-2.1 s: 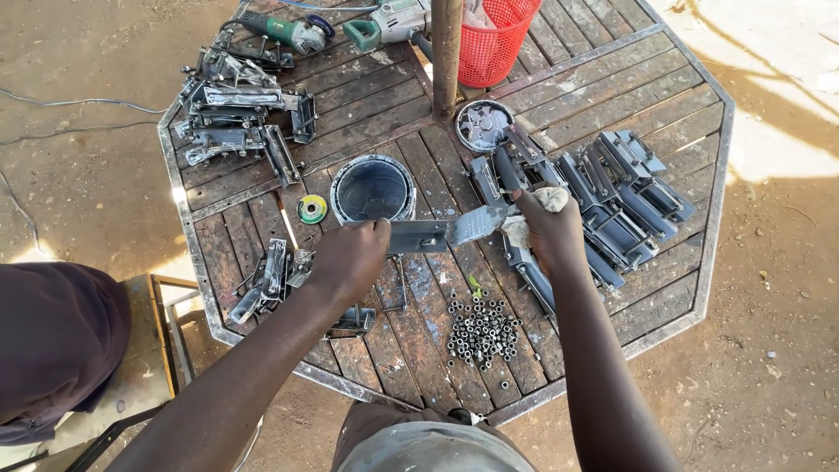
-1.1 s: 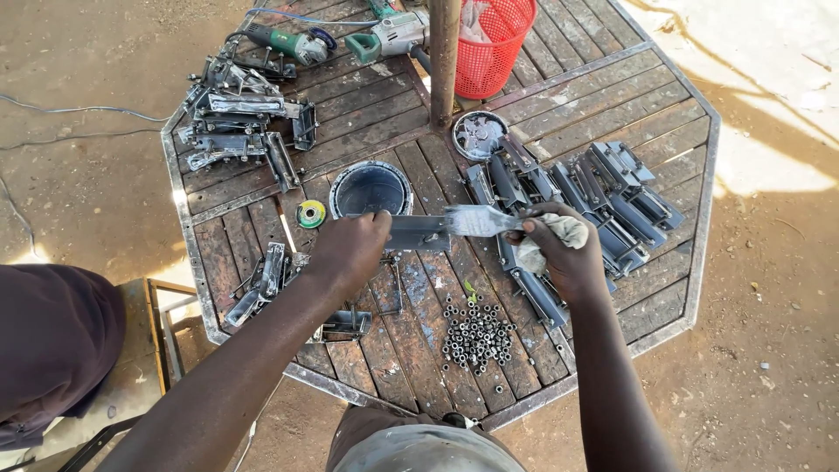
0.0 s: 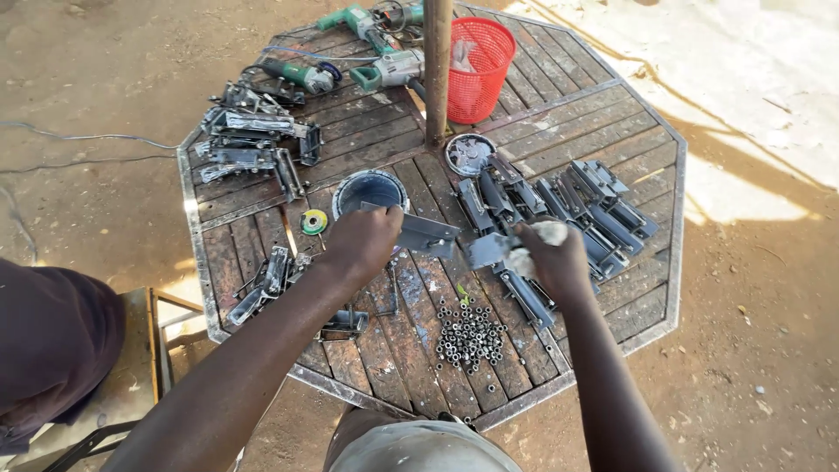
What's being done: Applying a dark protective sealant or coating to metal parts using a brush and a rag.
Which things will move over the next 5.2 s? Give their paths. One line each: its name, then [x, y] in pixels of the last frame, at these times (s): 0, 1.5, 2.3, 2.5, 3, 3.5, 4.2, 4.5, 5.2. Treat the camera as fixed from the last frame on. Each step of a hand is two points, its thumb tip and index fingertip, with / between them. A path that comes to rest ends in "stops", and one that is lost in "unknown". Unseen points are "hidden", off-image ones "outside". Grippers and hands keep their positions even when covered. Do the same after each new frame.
paint brush: [493, 248] [501, 239] [483, 309] [484, 332] [432, 296] [391, 268] [416, 295] [423, 296] [427, 305]
stained white rag: [545, 235] [535, 290] [529, 285] [495, 296] [403, 304] [409, 270] [422, 256] stops
dark grey metal angle bracket: [425, 236] [426, 235] [406, 263] [367, 305] [323, 347] [307, 269] [348, 235] [358, 231] [369, 231]
metal clamp plate with two long bolts: [389, 291] [389, 291] hidden hidden hidden hidden [396, 260] [401, 254] [394, 252]
left hand: [383, 232]/[389, 226] [406, 248]/[396, 248] [387, 256]/[387, 268] [353, 295]/[356, 302] [305, 337]/[313, 350] [279, 264]/[298, 282] [323, 229]/[336, 242] [332, 224]/[346, 236] [343, 216]/[360, 237]
right hand: [506, 232]/[511, 232] [515, 276]/[518, 253] [508, 274]/[503, 289] [476, 301]/[477, 306] [419, 306]/[397, 295] [400, 278]/[402, 271] [397, 265]/[393, 263] [399, 260]/[395, 260] [392, 263]/[393, 264]

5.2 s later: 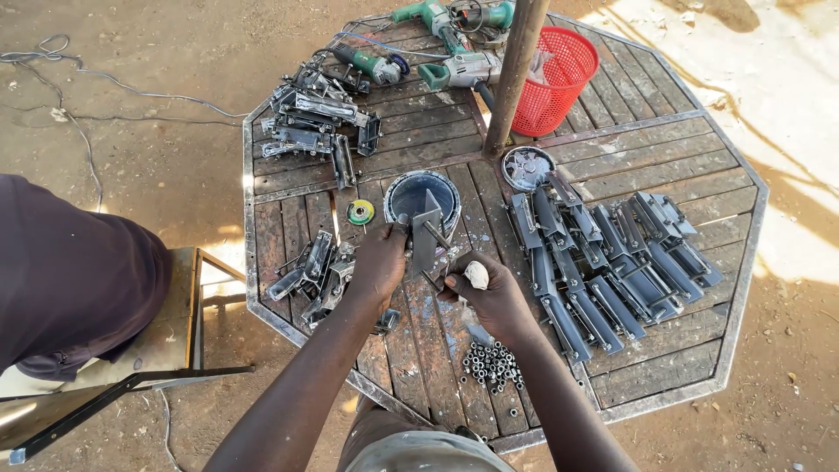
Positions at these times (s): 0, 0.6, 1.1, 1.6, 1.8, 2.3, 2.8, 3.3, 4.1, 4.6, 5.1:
paint brush: [473, 325] [476, 339] [471, 327] hidden hidden hidden [498, 364] [547, 399] hidden hidden hidden
stained white rag: [476, 274] [480, 278] [477, 283] [485, 256] [478, 254] [470, 269] [503, 299] [545, 323] [626, 191] [621, 191] [438, 279]
dark grey metal angle bracket: [425, 239] [429, 235] [434, 244] [441, 240] [452, 238] [445, 244] [471, 283] [515, 310] [607, 185] [596, 201] [596, 201]
metal clamp plate with two long bolts: [446, 264] [447, 263] [451, 265] [452, 249] [458, 257] [470, 275] [479, 289] [519, 315] hidden hidden hidden
left hand: [402, 220]/[414, 243] [392, 228]/[408, 240] [404, 216]/[420, 232] [416, 211]/[427, 235] [426, 217]/[439, 243] [422, 232]/[437, 247] [465, 243]/[459, 274] [501, 283]/[494, 299] [494, 250]/[488, 266] [446, 282]/[443, 291] [363, 261]/[358, 251]
right hand: [444, 276]/[445, 278] [448, 277]/[451, 279] [446, 282]/[450, 284] [450, 258]/[471, 247] [442, 261]/[463, 223] [436, 275]/[464, 232] [479, 297]/[478, 292] [518, 318]/[523, 317] [600, 193]/[623, 201] [611, 187]/[618, 197] [419, 276]/[424, 274]

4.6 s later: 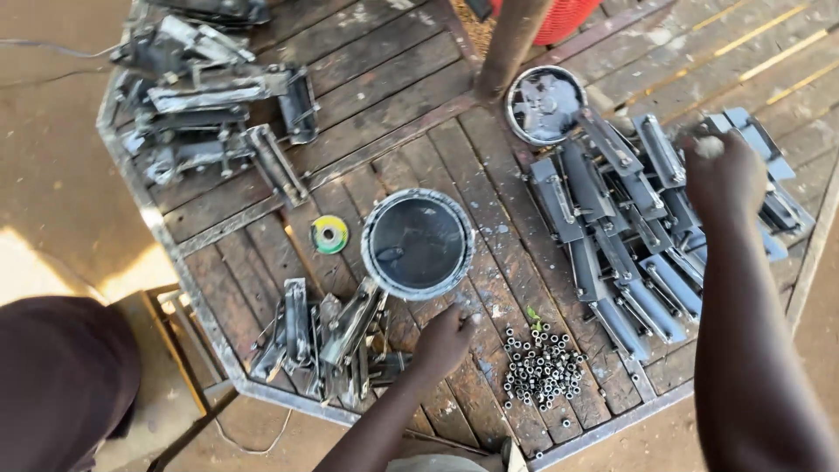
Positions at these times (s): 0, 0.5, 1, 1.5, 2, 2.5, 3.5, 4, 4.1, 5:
paint brush: hidden hidden hidden outside [516, 463] [514, 465] [510, 469] [498, 421] [502, 418] [508, 428]
stained white rag: [707, 147] [472, 353] [433, 389] [472, 400] [489, 371] [449, 367] [482, 376] [522, 349] [528, 347] [529, 353]
silvery metal angle bracket: [351, 319] [362, 305] [397, 376] [443, 404] [418, 367] [428, 368] [433, 369] [467, 366] [472, 362] [475, 382]
metal clamp plate with two long bolts: hidden hidden hidden hidden hidden hidden [465, 347] [442, 340] stops
left hand: [475, 320]/[472, 327] [361, 308]/[350, 293] [413, 360]/[397, 337] [443, 367]/[438, 354] [413, 330]/[402, 312] [422, 334]/[424, 329] [432, 328]/[436, 320] [438, 350]/[444, 359] [429, 358]/[434, 383] [458, 418]/[469, 405]
right hand: [691, 143]/[700, 154] [448, 357]/[450, 343] [410, 406]/[416, 380] [445, 410]/[451, 383] [471, 381]/[470, 372] [425, 384]/[446, 358] [458, 386]/[468, 362] [501, 344]/[500, 340] [511, 344]/[511, 334] [514, 342]/[506, 342]

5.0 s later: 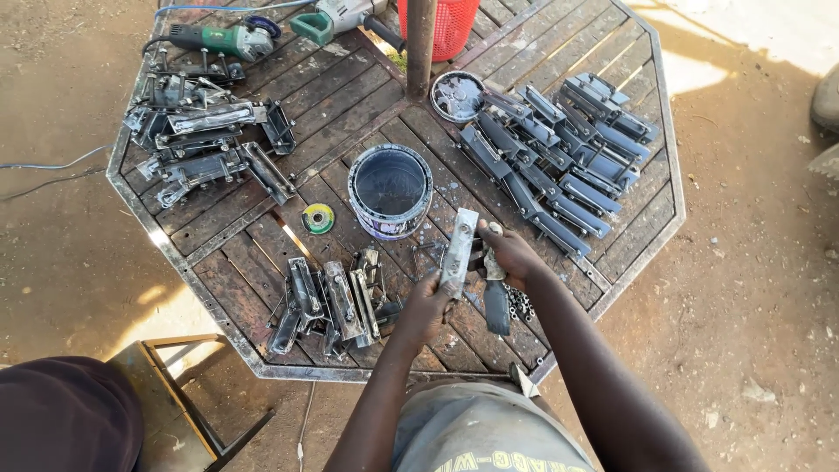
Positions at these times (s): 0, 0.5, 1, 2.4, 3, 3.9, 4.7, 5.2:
paint brush: [497, 302] [460, 294] [391, 172] [409, 184] [424, 184] [416, 160] [421, 186] [448, 158]
stained white rag: [493, 236] [475, 249] [406, 152] [442, 155] [476, 162] [471, 130] [465, 129] [496, 114]
silvery metal angle bracket: [458, 253] [358, 222] [325, 204] [342, 210] [370, 224] [364, 212] [396, 215] [404, 206]
left hand: [453, 283]/[460, 279] [357, 258]/[368, 263] [328, 240]/[336, 239] [336, 253]/[341, 248] [358, 267]/[364, 259] [340, 245]/[343, 238] [371, 228]/[383, 222] [374, 230]/[368, 223]
right hand: [478, 223]/[476, 242] [460, 230]/[463, 252] [395, 160]/[399, 159] [422, 159]/[433, 173] [449, 166]/[451, 163] [449, 129]/[452, 136] [442, 147]/[443, 144] [465, 132]/[465, 118]

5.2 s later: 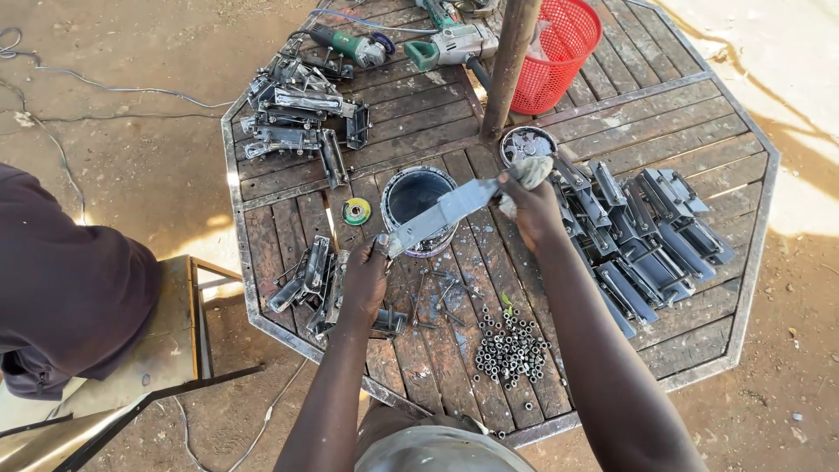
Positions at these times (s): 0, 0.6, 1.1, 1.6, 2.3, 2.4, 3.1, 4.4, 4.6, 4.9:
paint brush: [468, 198] [476, 187] [437, 212] [448, 186] [412, 187] [420, 187] [452, 192] [413, 196] [428, 184] [449, 171]
stained white rag: [527, 174] [545, 164] [502, 175] [484, 164] [423, 175] [434, 175] [508, 191] [465, 159] [479, 151] [509, 145]
silvery metal angle bracket: [419, 228] [420, 225] [409, 233] [379, 220] [348, 215] [350, 216] [384, 220] [395, 210] [398, 205] [403, 208]
left hand: [382, 238]/[383, 231] [381, 240]/[387, 233] [387, 230]/[403, 237] [340, 251]/[349, 244] [311, 246]/[327, 243] [316, 246]/[330, 245] [352, 244]/[359, 238] [372, 208]/[386, 209] [370, 207]/[384, 204] [365, 219]/[383, 220]
right hand: [489, 180]/[500, 168] [513, 168]/[522, 161] [468, 186]/[476, 181] [467, 171]/[473, 167] [421, 176]/[424, 171] [428, 175]/[431, 170] [488, 186]/[491, 186] [444, 165]/[446, 158] [457, 159]/[462, 153] [485, 152]/[487, 148]

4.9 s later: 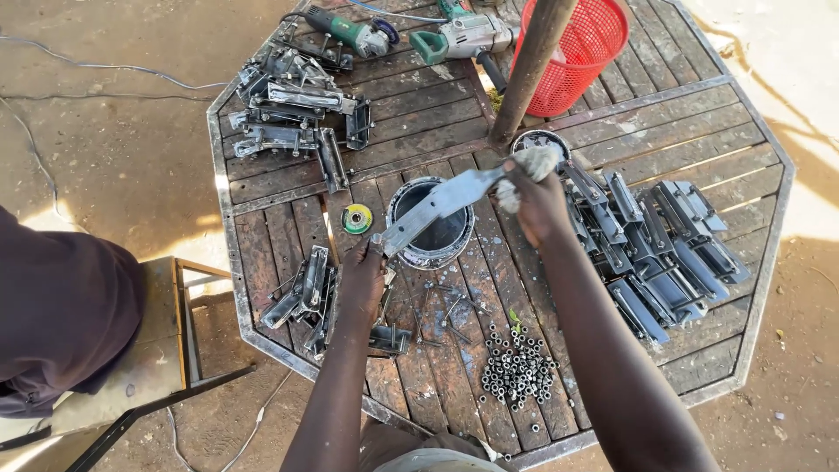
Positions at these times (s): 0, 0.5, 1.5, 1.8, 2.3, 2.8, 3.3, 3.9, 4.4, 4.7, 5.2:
paint brush: [464, 189] [499, 174] [471, 212] [474, 207] [466, 206] [519, 176] [475, 222] [488, 222] [467, 237] [520, 199] [505, 206]
stained white rag: [532, 164] [565, 165] [543, 188] [541, 179] [519, 233] [586, 186] [547, 202] [563, 203] [539, 193] [595, 178] [577, 190]
silvery metal angle bracket: [412, 226] [411, 229] [435, 225] [438, 225] [434, 220] [437, 226] [443, 232] [446, 235] [438, 251] [446, 244] [440, 244]
left hand: [371, 237]/[390, 237] [368, 248]/[378, 254] [404, 246]/[404, 258] [408, 244]/[406, 256] [401, 247]/[399, 257] [403, 267]/[396, 267] [408, 267]/[406, 268] [410, 265]/[403, 271] [406, 249]/[410, 240] [403, 249]/[419, 263] [411, 250]/[406, 238]
right hand: [505, 171]/[506, 164] [545, 158]/[544, 155] [514, 188]/[519, 186] [513, 186]/[516, 181] [493, 223]/[491, 211] [558, 177]/[559, 171] [513, 206]/[517, 199] [530, 218]/[535, 195] [509, 202]/[510, 196] [570, 179]/[571, 172] [551, 193]/[554, 185]

